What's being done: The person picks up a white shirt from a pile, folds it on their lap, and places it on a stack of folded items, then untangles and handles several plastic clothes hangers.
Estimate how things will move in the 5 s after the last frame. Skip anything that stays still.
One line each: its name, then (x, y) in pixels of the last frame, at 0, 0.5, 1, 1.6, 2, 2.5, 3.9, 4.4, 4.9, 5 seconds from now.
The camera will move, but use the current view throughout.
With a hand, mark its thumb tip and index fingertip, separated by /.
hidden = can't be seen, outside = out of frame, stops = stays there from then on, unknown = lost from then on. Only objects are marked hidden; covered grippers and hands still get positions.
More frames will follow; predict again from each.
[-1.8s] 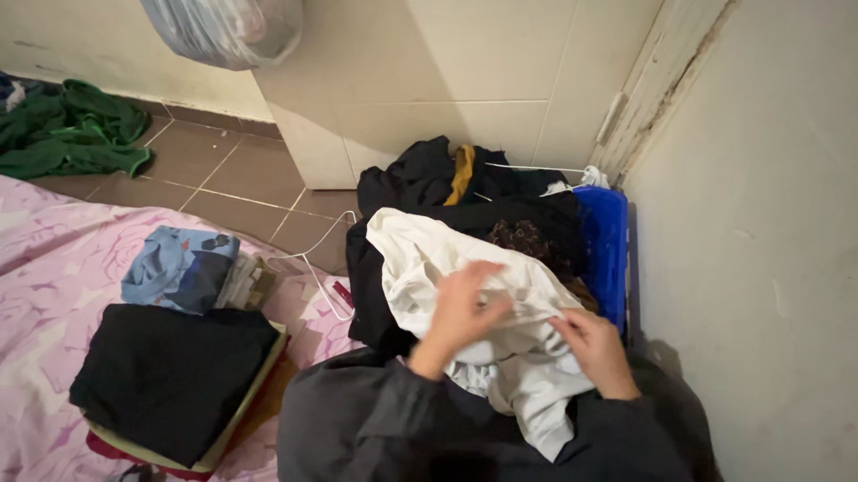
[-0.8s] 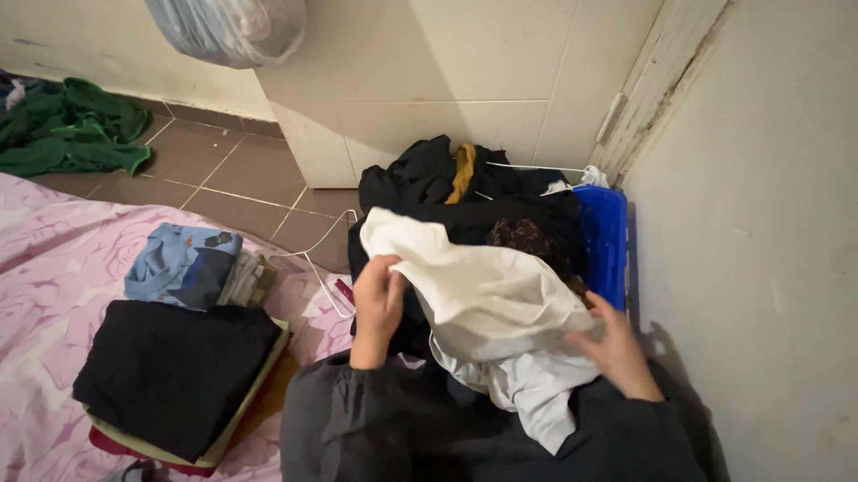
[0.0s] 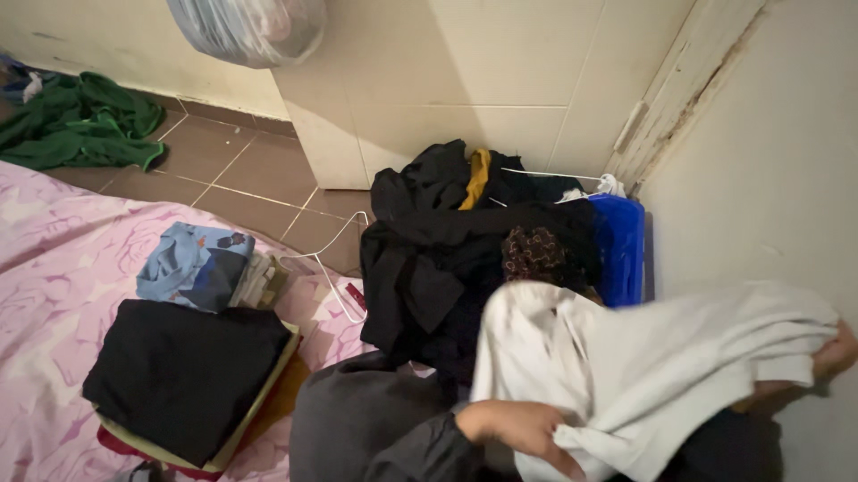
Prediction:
white shirt: (630, 368) (455, 278) (457, 275) (467, 266) (466, 263) (458, 237) (467, 261) (459, 260) (461, 261) (471, 259)
left hand: (566, 465)/(573, 427) (379, 284)/(364, 272) (476, 361)/(448, 354) (502, 334)/(509, 305) (429, 286)/(437, 275) (424, 286)/(421, 280) (412, 309)/(418, 285) (545, 346)/(532, 336) (502, 350)/(509, 346) (476, 314)/(479, 315)
right hand: (636, 248)/(658, 225) (545, 245)/(548, 204) (574, 281)/(579, 286) (642, 276)/(640, 266) (545, 338)/(549, 318) (590, 258)/(609, 240) (578, 318)/(579, 322) (574, 329)/(563, 330) (607, 286)/(606, 280) (639, 265)/(645, 264)

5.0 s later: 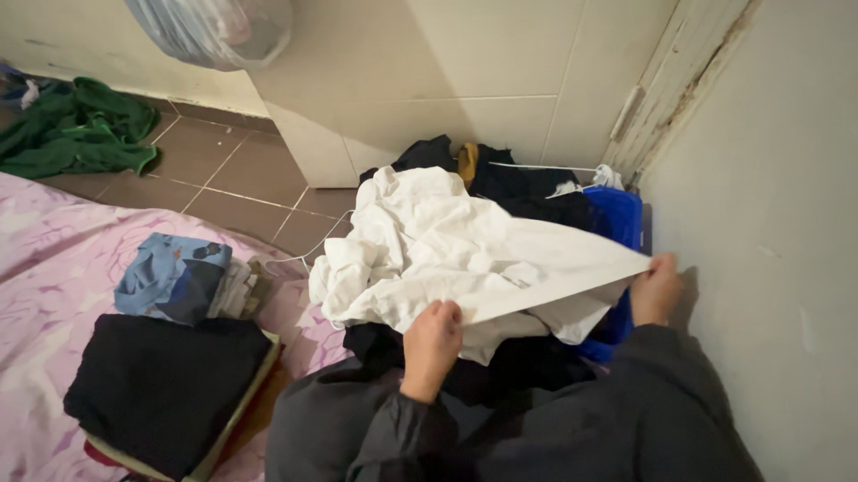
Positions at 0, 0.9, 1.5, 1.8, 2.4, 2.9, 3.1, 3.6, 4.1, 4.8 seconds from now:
white shirt: (456, 261) (444, 259) (443, 265) (445, 262) (450, 273) stops
left hand: (456, 321)/(460, 322) (440, 338)/(449, 322) (441, 340)/(433, 314) (416, 327)/(419, 320) (528, 354)/(535, 339) (563, 361)/(562, 335) (533, 370)/(537, 355) (429, 352)/(426, 348) (458, 352)/(459, 349) (520, 377)/(521, 344)
right hand: (637, 263)/(643, 261) (528, 316)/(530, 304) (574, 309)/(575, 290) (618, 308)/(595, 305) (617, 314)/(593, 318) (563, 356)/(566, 338) (576, 320)/(574, 302) (620, 293)/(617, 264) (565, 293)/(573, 293) (594, 271)/(599, 251)

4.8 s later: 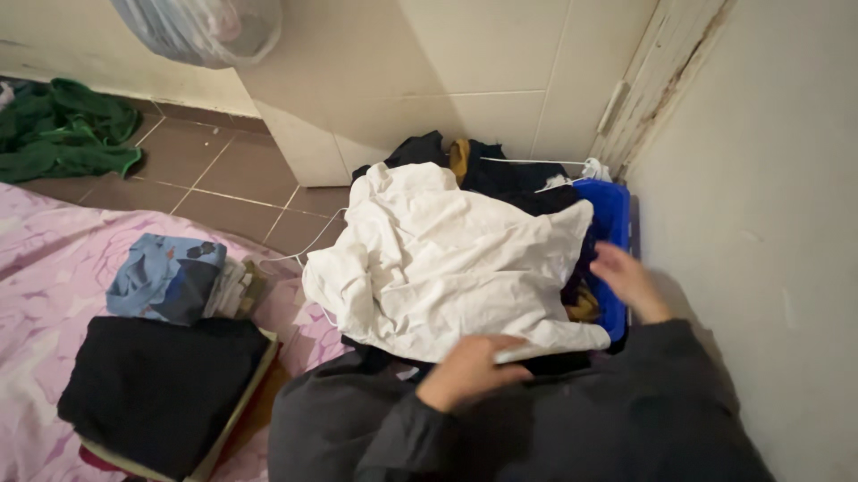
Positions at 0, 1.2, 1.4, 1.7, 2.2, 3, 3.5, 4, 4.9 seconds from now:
white shirt: (445, 268) (448, 267) (445, 270) (448, 290) (454, 287) (445, 286) (457, 303) (468, 264) (470, 263)
left hand: (522, 373)/(523, 340) (440, 348)/(438, 348) (408, 338)/(408, 326) (432, 367)/(423, 364) (343, 322)/(332, 307) (321, 317)/(324, 295) (284, 292)/(299, 286) (323, 271)/(320, 270) (323, 283)/(319, 285)
right hand: (593, 267)/(598, 248) (601, 310)/(604, 304) (659, 309)/(662, 303) (695, 313)/(693, 301) (682, 310)/(673, 301) (686, 305)/(679, 293) (693, 306)/(684, 306) (629, 286)/(645, 295) (631, 289)/(635, 281)

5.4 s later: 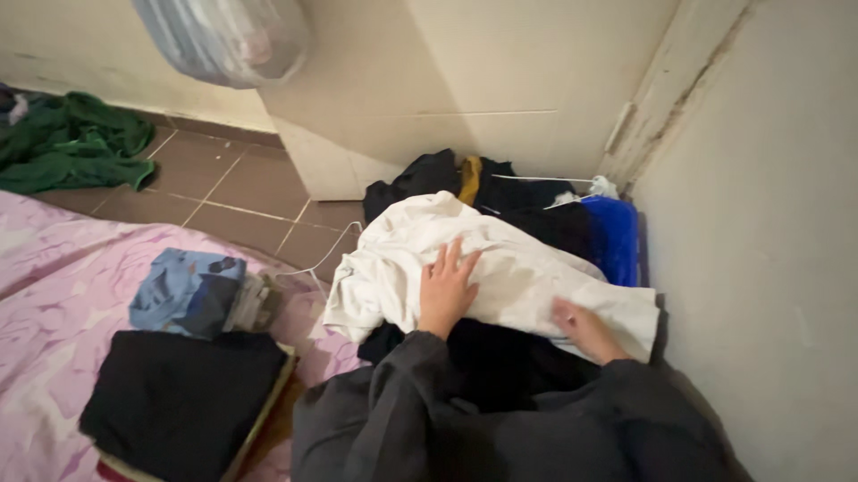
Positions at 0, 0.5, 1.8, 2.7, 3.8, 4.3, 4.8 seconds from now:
white shirt: (480, 272) (477, 282) (436, 290) (433, 280) (466, 326) (458, 319) (455, 313)
left hand: (469, 284)/(469, 258) (487, 366)/(468, 350) (469, 394)/(459, 394) (375, 361)/(378, 356) (296, 316)/(307, 310) (298, 317)/(309, 311) (294, 309)/(305, 304)
right hand: (558, 315)/(558, 298) (569, 319)/(575, 283) (534, 259)/(536, 247) (557, 237)/(557, 243) (568, 354)/(571, 360) (560, 342)/(557, 337) (568, 324)/(566, 322)

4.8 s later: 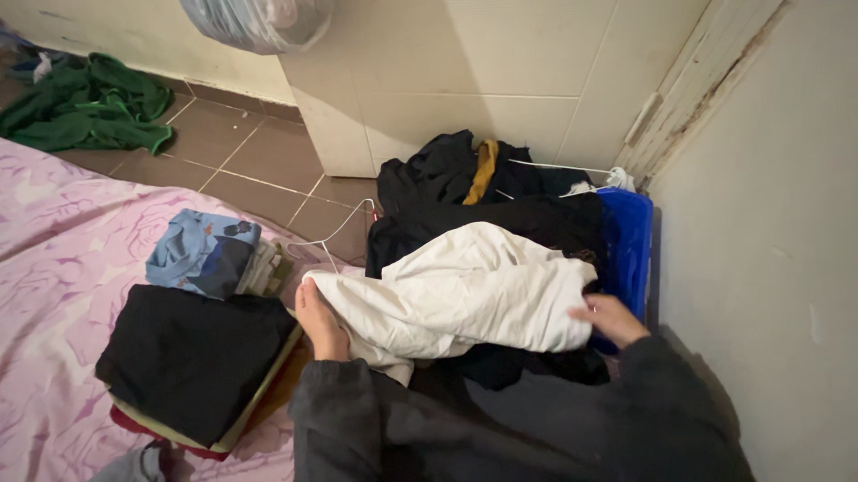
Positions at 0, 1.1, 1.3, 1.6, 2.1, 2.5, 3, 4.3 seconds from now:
white shirt: (463, 295) (424, 301) (424, 306) (418, 299) (426, 301) (413, 276) (438, 223) (459, 262)
left hand: (306, 282)/(316, 277) (272, 305)/(283, 304) (277, 306)/(287, 306) (266, 308)/(278, 299) (256, 308)/(271, 300) (236, 266)/(253, 257) (120, 182)/(140, 167) (317, 343)/(322, 349)
right hand: (572, 311)/(569, 310) (520, 273)/(525, 274) (519, 285)/(523, 283) (547, 264)/(545, 263) (586, 253)/(577, 253) (600, 212)/(590, 213) (739, 108)/(707, 112) (603, 275)/(599, 283)

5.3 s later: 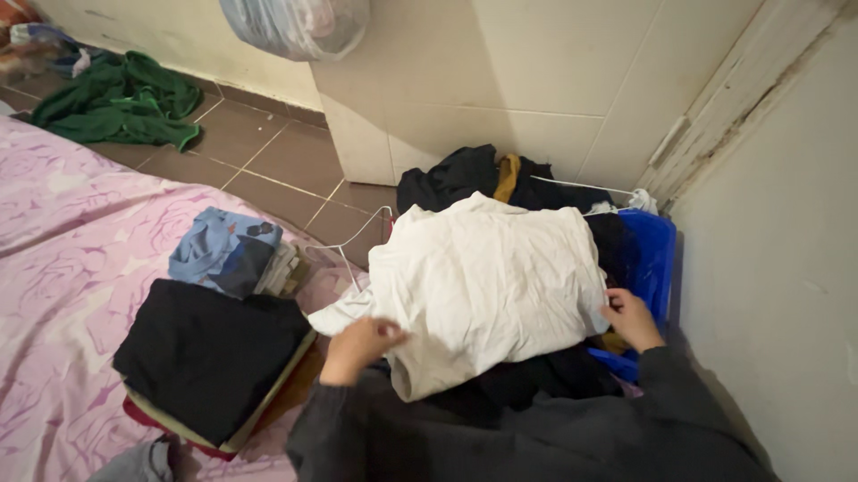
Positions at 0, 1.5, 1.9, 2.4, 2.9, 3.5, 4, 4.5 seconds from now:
white shirt: (483, 288) (473, 280) (463, 278) (480, 277) (487, 289) (486, 287) (495, 290) (521, 307)
left hand: (408, 334)/(397, 330) (353, 251)/(351, 247) (351, 252)/(338, 241) (444, 336)/(433, 325) (404, 365)/(411, 360) (395, 361)/(399, 355) (473, 388)/(474, 378) (377, 268)/(373, 260)
right hand: (600, 302)/(609, 285) (576, 189)/(581, 193) (567, 198)/(567, 197) (622, 297)/(623, 288) (598, 310)/(599, 310) (459, 373)/(452, 344) (525, 355)/(521, 347) (601, 359)/(599, 351)

